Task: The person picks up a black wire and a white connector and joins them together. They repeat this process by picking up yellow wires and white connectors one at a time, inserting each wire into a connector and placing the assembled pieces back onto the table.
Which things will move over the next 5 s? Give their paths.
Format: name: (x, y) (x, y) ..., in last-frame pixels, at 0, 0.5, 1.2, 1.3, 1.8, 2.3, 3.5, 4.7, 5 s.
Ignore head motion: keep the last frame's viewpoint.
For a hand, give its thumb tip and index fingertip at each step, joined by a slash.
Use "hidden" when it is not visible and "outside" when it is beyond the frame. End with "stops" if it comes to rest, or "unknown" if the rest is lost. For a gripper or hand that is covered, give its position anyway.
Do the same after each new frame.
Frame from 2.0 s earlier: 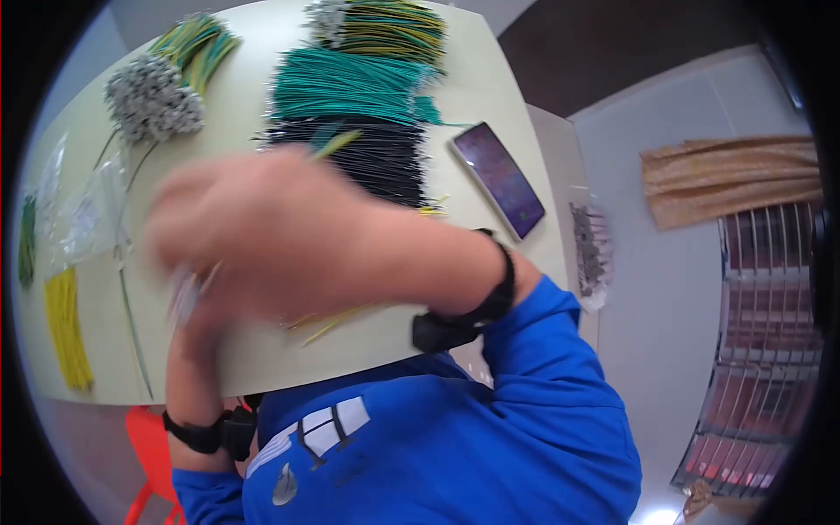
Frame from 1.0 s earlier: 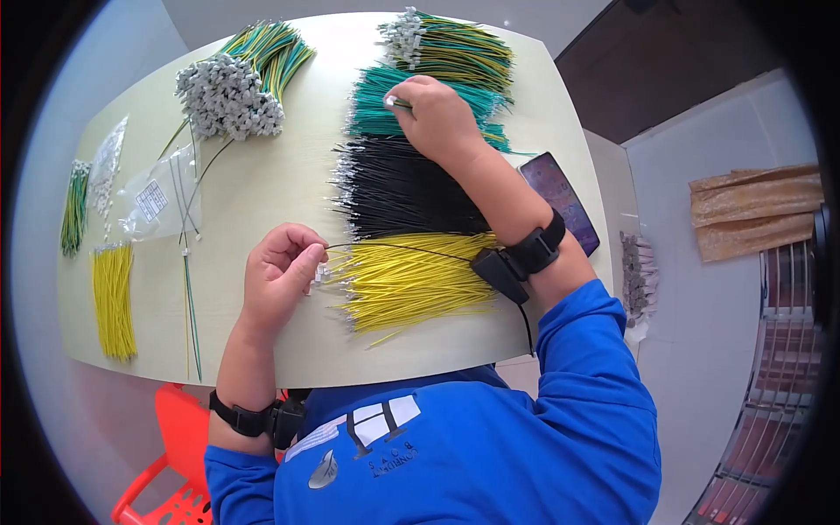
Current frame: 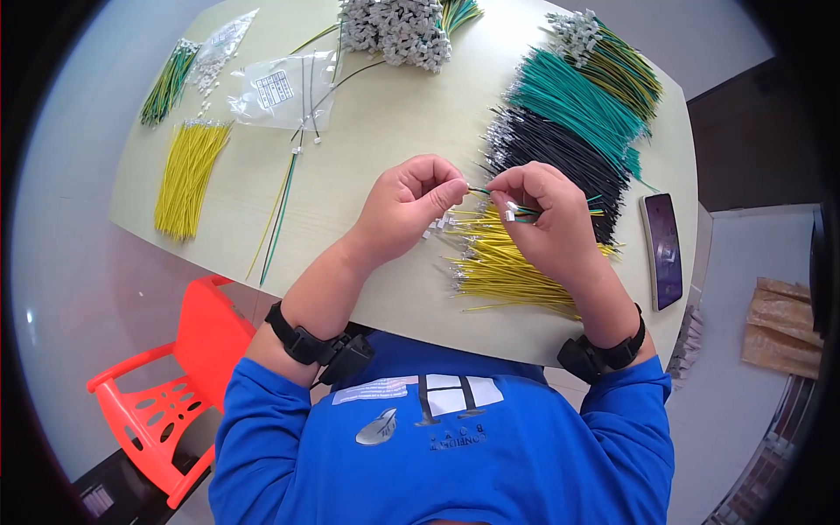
bunch of wires with white connectors: (528, 213) (524, 210) (530, 210) (528, 211) (524, 212) (521, 216) (503, 211) (530, 211) (529, 212)
left hand: (463, 183)/(461, 189) (464, 189)/(464, 192) (467, 198)/(465, 195) (468, 197)/(466, 194) (466, 198)/(466, 197) (471, 204)/(467, 205) (446, 188)/(444, 182) (456, 194)/(450, 183) (463, 188)/(459, 176)
right hand: (498, 201)/(498, 191) (495, 200)/(497, 192) (500, 203)/(505, 198) (499, 200)/(504, 197) (493, 205)/(501, 201) (493, 206)/(496, 199) (479, 215)/(482, 202) (500, 203)/(499, 193) (495, 202)/(497, 194)

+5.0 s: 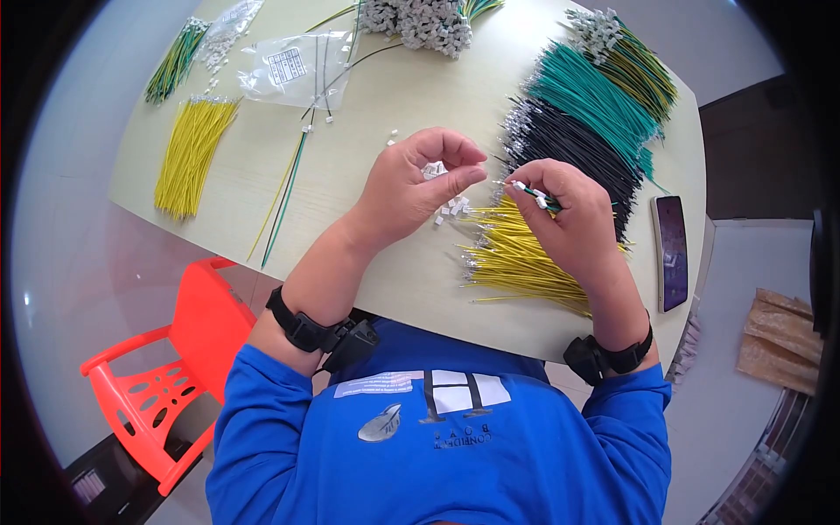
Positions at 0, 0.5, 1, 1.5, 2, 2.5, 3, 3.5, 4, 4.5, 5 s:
bunch of wires with white connectors: (549, 203) (545, 203) (542, 202) (536, 207) (535, 202) (528, 209) (533, 204) (524, 209) (550, 190) (598, 167) (580, 164)
white connector: (483, 165) (488, 176) (490, 180) (490, 185) (491, 188) (492, 194) (492, 190) (491, 192) (486, 181) stops
yellow wire: (504, 182) (501, 184) (497, 185) (495, 188) (497, 190) (497, 192) (497, 193) (502, 190) (506, 187) (535, 204) (531, 195)
left hand: (482, 175)/(478, 162) (483, 181)/(485, 171) (485, 185)/(486, 175) (486, 192)/(485, 181) (486, 194)/(485, 182) (489, 197)/(485, 190) (486, 195)/(483, 185) (478, 197)/(476, 190) (483, 184)/(482, 175) (475, 191)/(482, 181) (478, 181)/(484, 173)

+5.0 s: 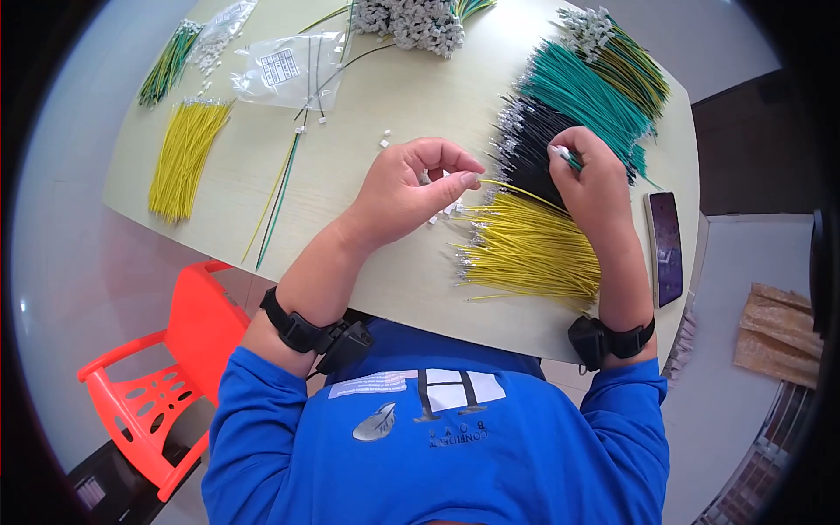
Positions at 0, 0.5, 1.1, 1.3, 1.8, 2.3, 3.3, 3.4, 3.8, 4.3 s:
bunch of wires with white connectors: (574, 161) (551, 203) (544, 201) (537, 201) (544, 201) (541, 204) (532, 200) (530, 199) (522, 203) (524, 194)
yellow wire: (525, 193) (497, 184) (494, 185) stops
right hand: (554, 150)/(556, 143) (514, 195)/(511, 183) (512, 196)/(512, 184) (508, 199)/(508, 188) (513, 194)/(515, 189) (509, 195)/(514, 191) (500, 196)/(505, 187) (503, 196)/(505, 186) (502, 204)/(501, 191) (497, 189)/(502, 184)

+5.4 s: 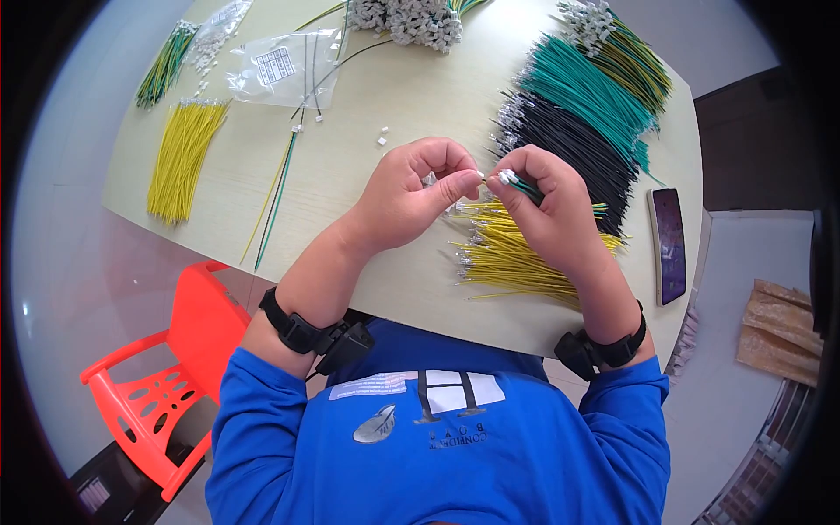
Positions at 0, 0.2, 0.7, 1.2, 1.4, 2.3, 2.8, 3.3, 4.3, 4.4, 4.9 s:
bunch of wires with white connectors: (526, 188) (523, 187) (522, 188) (527, 182) (525, 183) (515, 197) (588, 96) (583, 89) (544, 193) stops
white connector: (480, 175) (483, 175) (484, 179) (482, 175) (482, 176) (485, 182) (466, 160) (471, 153) (476, 163) stops
yellow wire: (487, 179) (487, 179) (487, 179) (487, 179) (487, 179) (508, 200) (520, 212) (523, 206) (491, 175) stops
black wire: hidden hidden hidden hidden (487, 178) (509, 200) (521, 213) (525, 206) (491, 174) stops
left hand: (476, 182)/(471, 183) (479, 181)/(474, 183) (480, 183)/(476, 184) (476, 170)/(477, 177) (476, 174)/(476, 180) (482, 183)/(473, 189) (462, 155)/(461, 156) (462, 155)/(463, 149) (470, 167)/(475, 157) stops
right hand: (495, 181)/(501, 178) (494, 180)/(502, 181) (492, 182)/(501, 182) (496, 184)/(501, 172) (494, 186)/(501, 175) (492, 199)/(497, 187) (570, 92)/(576, 89) (566, 84)/(570, 73) (506, 175)/(511, 170) stops

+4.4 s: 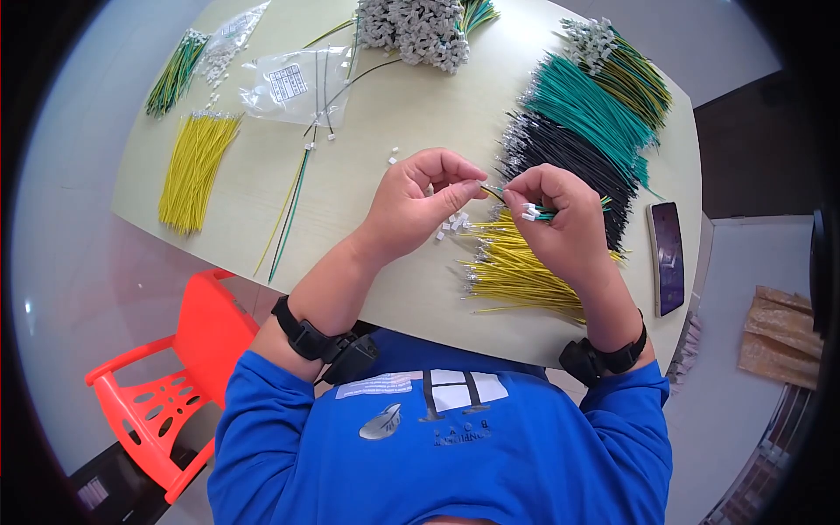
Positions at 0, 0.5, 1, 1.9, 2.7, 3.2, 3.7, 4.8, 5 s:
bunch of wires with white connectors: (545, 215) (543, 215) (539, 215) (533, 220) (528, 222) (524, 207) (538, 224) (544, 210) (545, 211)
white connector: (479, 184) (479, 185) (482, 186) (485, 190) (485, 200) (484, 192) (512, 214) hidden hidden
left hand: (476, 187)/(481, 179) (473, 190)/(477, 183) (474, 191)/(478, 184) (482, 200)/(477, 197) (486, 206)/(475, 203) (483, 202)/(471, 198) (463, 209)/(465, 204) (454, 262)/(453, 248) (447, 279)/(445, 267)
right hand: (509, 197)/(514, 193) (504, 196)/(512, 196) (504, 196)/(511, 196) (498, 202)/(506, 200) (497, 205)/(504, 204) (495, 199)/(500, 192) (519, 224)/(523, 212) (517, 207)/(515, 191) (517, 210)/(521, 194)

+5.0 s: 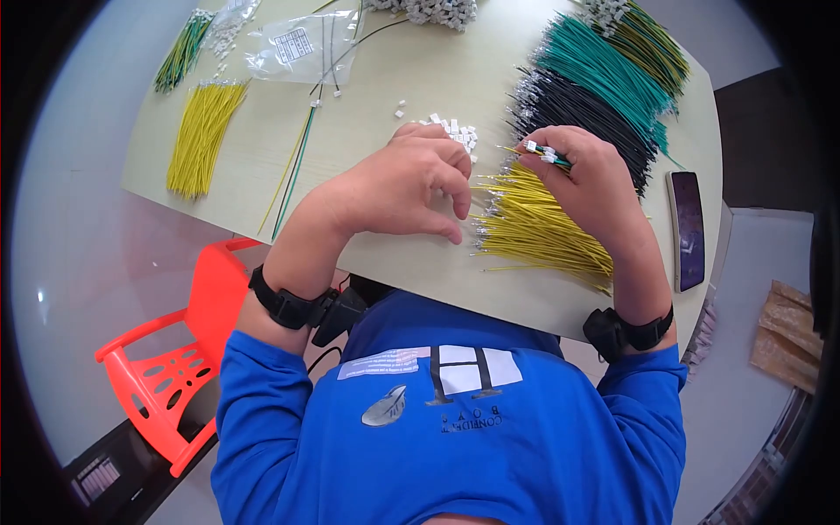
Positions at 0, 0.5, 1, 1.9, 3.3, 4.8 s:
bunch of wires with white connectors: (558, 160) (555, 173) (550, 171) (543, 169) (534, 169) (600, 97)
yellow wire: (511, 150) (506, 153) (498, 149) (496, 153) (494, 155) (536, 157)
white connector: hidden (459, 131) (482, 146) (485, 149) (486, 151) (476, 133)
left hand: (454, 230)/(451, 217) (463, 155)/(457, 139) (474, 152)/(477, 137) (476, 159)/(481, 142) (477, 161)/(482, 146) (473, 137)/(473, 129)
right hand: (528, 158)/(532, 142) (525, 167)/(524, 154) (515, 158)/(514, 148) (507, 158)/(512, 152) (503, 163)/(506, 154) (563, 88)/(558, 72)

